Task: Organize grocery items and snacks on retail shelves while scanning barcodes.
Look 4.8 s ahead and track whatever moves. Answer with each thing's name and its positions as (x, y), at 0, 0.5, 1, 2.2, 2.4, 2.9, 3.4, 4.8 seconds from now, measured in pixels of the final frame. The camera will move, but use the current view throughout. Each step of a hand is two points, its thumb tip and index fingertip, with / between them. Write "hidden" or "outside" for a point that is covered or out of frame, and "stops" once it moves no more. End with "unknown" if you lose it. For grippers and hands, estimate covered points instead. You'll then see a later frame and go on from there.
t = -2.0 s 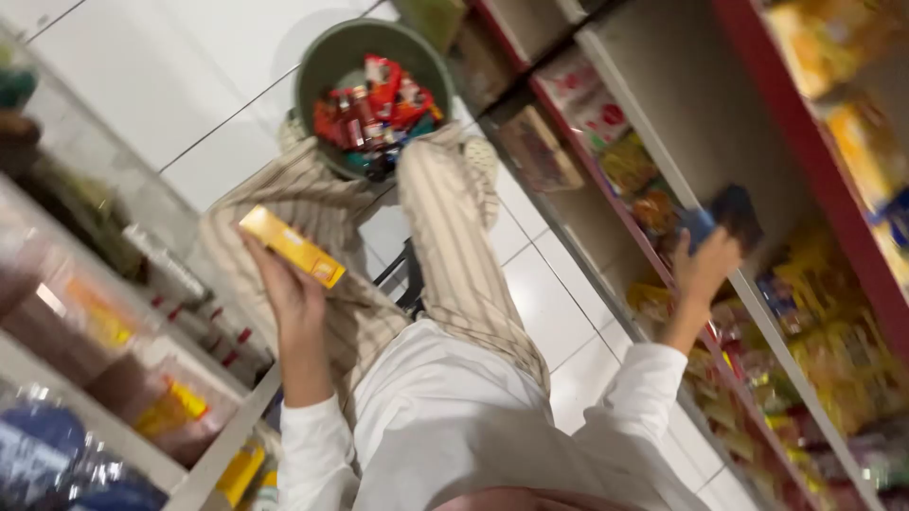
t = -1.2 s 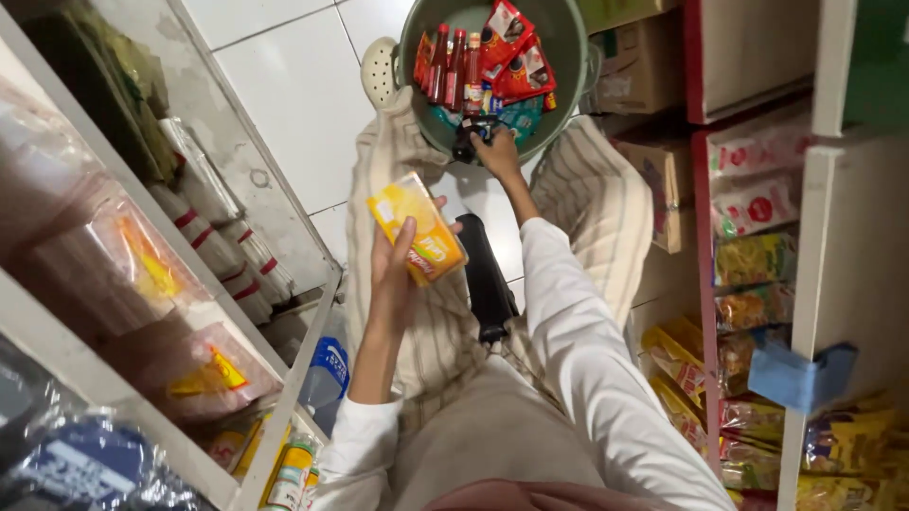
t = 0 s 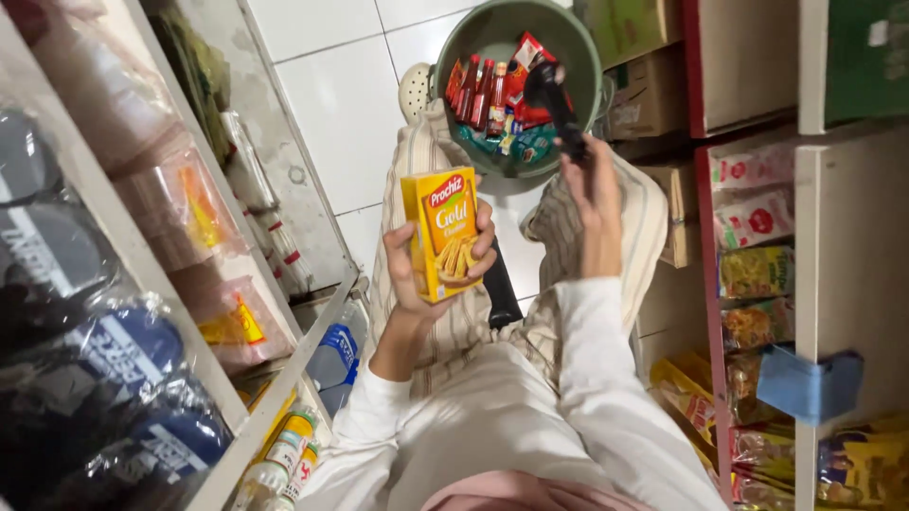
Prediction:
yellow Prochiz Gold cheese box: (443, 233) (467, 269) (463, 291) (487, 240) (485, 240) (476, 244) (395, 290) (664, 300)
black barcode scanner: (555, 106) (662, 259) (688, 366) (581, 351) (579, 352) (586, 336) (516, 166) hidden
left hand: (403, 223)/(475, 180) (510, 302)/(465, 223) (506, 308)/(448, 239) (457, 221)/(484, 198) (455, 221)/(481, 198) (447, 224)/(476, 199) (383, 277)/(409, 246) (684, 315)/(695, 265)
right hand: (591, 137)/(573, 134) (628, 263)/(625, 238) (648, 372)/(633, 328) (566, 384)/(581, 351) (561, 385)/(576, 346) (563, 362)/(575, 319) (507, 180)/(522, 176) (643, 353)/(654, 322)

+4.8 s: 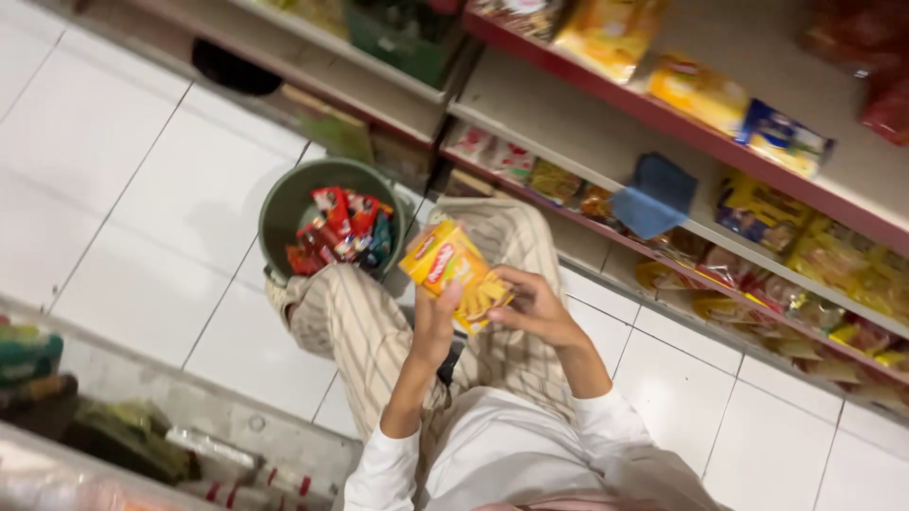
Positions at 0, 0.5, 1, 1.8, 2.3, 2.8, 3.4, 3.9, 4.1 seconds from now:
yellow Prochiz Gold cheese box: (456, 275) (699, 168) (722, 85) (720, 116) (721, 175) (728, 76) (712, 72) (717, 48) (714, 46)
left hand: (454, 282)/(442, 239) (690, 168)/(685, 103) (728, 68)/(682, 37) (744, 71)/(704, 59) (735, 186)/(722, 167) (744, 86)/(718, 50) (674, 68)/(699, 27) (673, 47)/(704, 7) (694, 49)/(699, 9)
right hand: (491, 315)/(484, 284) (733, 196)/(758, 161) (739, 113)/(820, 50) (830, 109)/(753, 119) (780, 126)/(787, 98) (740, 120)/(804, 61) (741, 110)/(778, 39) (741, 88)/(780, 13) (736, 90)/(787, 6)

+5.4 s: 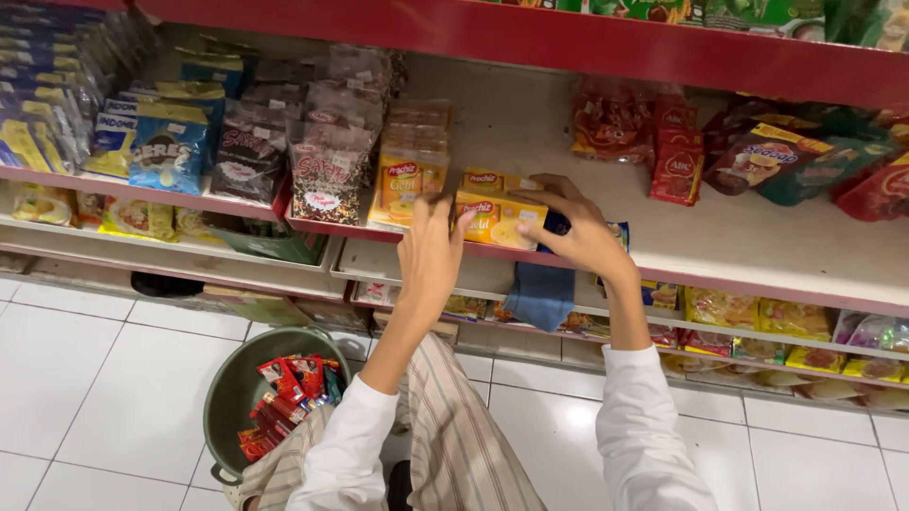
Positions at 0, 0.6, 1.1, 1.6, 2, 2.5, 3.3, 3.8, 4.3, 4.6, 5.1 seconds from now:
yellow Prochiz Gold cheese box: (500, 221) (503, 221) (499, 194) stops
black barcode scanner: hidden hidden hidden (277, 445) (277, 445) (277, 445) (277, 445) (277, 445) (277, 445) (272, 428) (296, 413)
blue Kraft Cheddar pack: hidden hidden hidden hidden hidden hidden (273, 399) (232, 427) (237, 433) (219, 463) (206, 456)
blue Kraft Cheddar pack: (585, 233) (569, 231) (584, 195) stops
left hand: (470, 213)/(448, 200) (512, 215)/(504, 184) (478, 268)/(468, 228) outside (225, 460)/(231, 452) (275, 408)/(265, 401) (272, 404)/(238, 411) (231, 432)/(216, 436) (230, 457)/(189, 470) (239, 455)/(223, 458) (188, 484)/(206, 445)
right hand: (522, 226)/(524, 193) (599, 189)/(586, 199) (620, 157)/(621, 154) (523, 235)/(514, 217) (295, 384)/(284, 380) (288, 398)/(286, 392) (298, 394)/(293, 386) (277, 402)/(269, 387) (244, 417)/(247, 414) (279, 398)/(277, 413) (289, 407)/(279, 396)

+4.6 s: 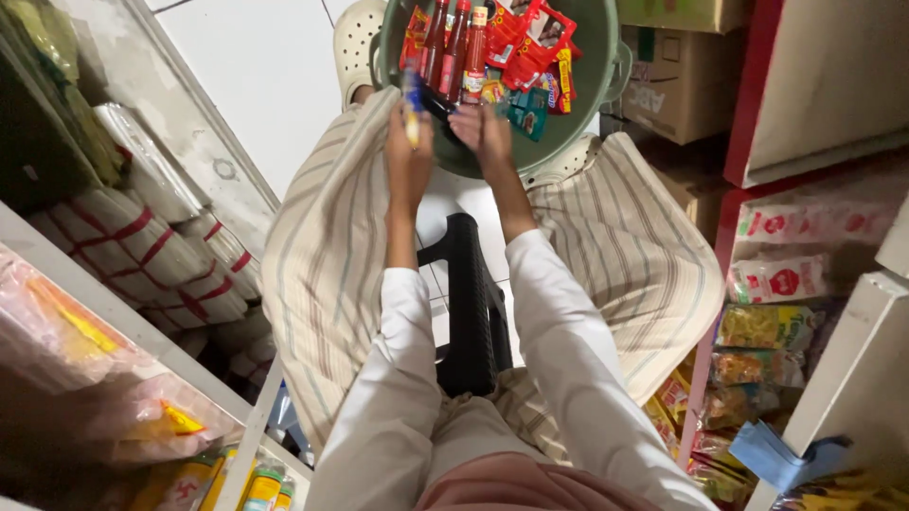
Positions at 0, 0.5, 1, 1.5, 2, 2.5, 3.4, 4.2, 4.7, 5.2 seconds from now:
black barcode scanner: (442, 111) (488, 144) (546, 184) (735, 316) (665, 372) (672, 322) hidden hidden hidden hidden
blue Kraft Cheddar pack: (412, 102) (451, 112) (433, 127) (440, 220) (465, 255) (451, 228) (431, 143) (848, 424) outside outside
left hand: (435, 124)/(416, 101) (412, 115)/(461, 102) (386, 117)/(451, 112) (394, 225)/(469, 225) (437, 285)/(496, 196) (414, 251)/(474, 185) (433, 181)/(401, 126) (824, 453)/outside outside outside
right hand: (482, 102)/(462, 109) (472, 116)/(471, 90) (573, 173)/(527, 169) (676, 352)/(703, 303) (624, 395)/(661, 384) (626, 349)/(660, 322) (472, 146)/(472, 121) (817, 435)/(854, 422) outside outside

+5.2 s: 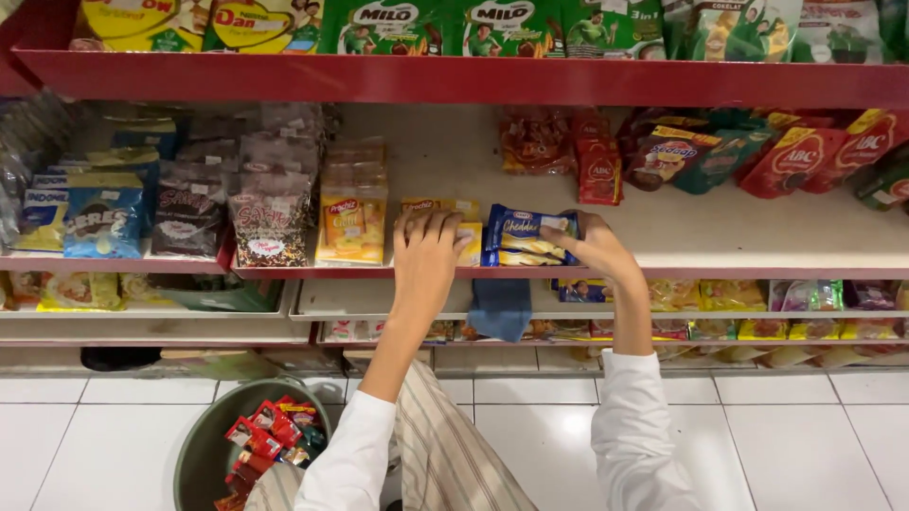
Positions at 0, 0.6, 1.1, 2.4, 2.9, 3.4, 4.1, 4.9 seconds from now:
blue Kraft Cheddar pack: (531, 233) (524, 235) (518, 246) (510, 246) (493, 229) hidden hidden hidden
blue Kraft Cheddar pack: (528, 257) (521, 236) (514, 218) (496, 210) (496, 210) hidden hidden hidden
left hand: (468, 239)/(457, 215) (466, 237)/(455, 215) (467, 236)/(457, 212) (449, 206)/(444, 201) (348, 320)/(344, 300) outside (286, 461)/(267, 454) (274, 475)/(257, 454)
right hand: (543, 232)/(551, 225) (542, 226)/(544, 217) (546, 214)/(545, 203) (539, 216)/(535, 202) (510, 231)/(508, 211) (539, 292)/(529, 266) (298, 433)/(288, 432) (270, 449)/(265, 449)

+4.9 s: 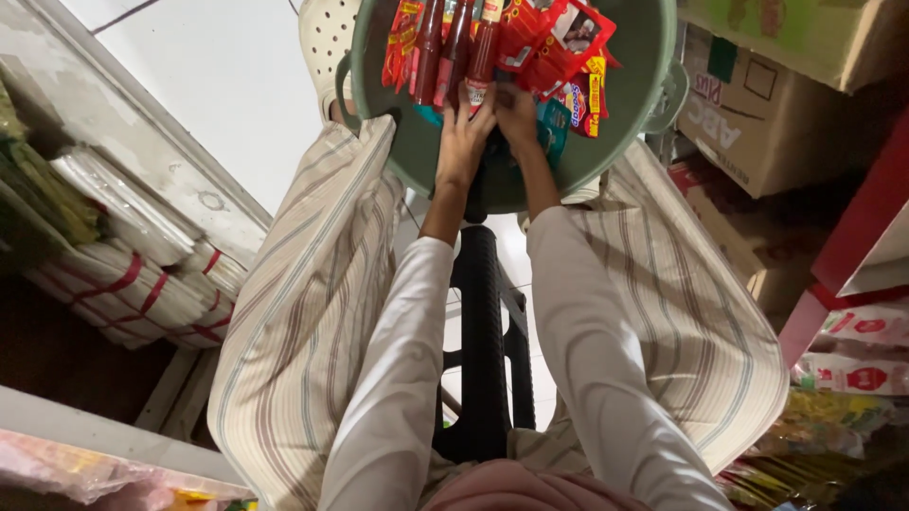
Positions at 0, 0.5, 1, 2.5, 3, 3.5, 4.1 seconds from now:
black barcode scanner: hidden hidden (472, 106) outside (574, 481) outside outside
small blue cheese packet: hidden (496, 93) (408, 97) (362, 364) (344, 394) (454, 413) (458, 429)
left hand: (477, 132)/(494, 96) (475, 94)/(464, 83) (364, 69)/(433, 33) (272, 382)/(441, 274) (257, 439)/(403, 301) (473, 450)/(488, 358) (521, 461)/(508, 422)
right hand: (492, 95)/(489, 86) (514, 102)/(520, 96) (430, 130)/(471, 119) (631, 451)/(631, 408) (548, 427)/(564, 397) (553, 465)/(582, 408) (554, 438)/(591, 426)

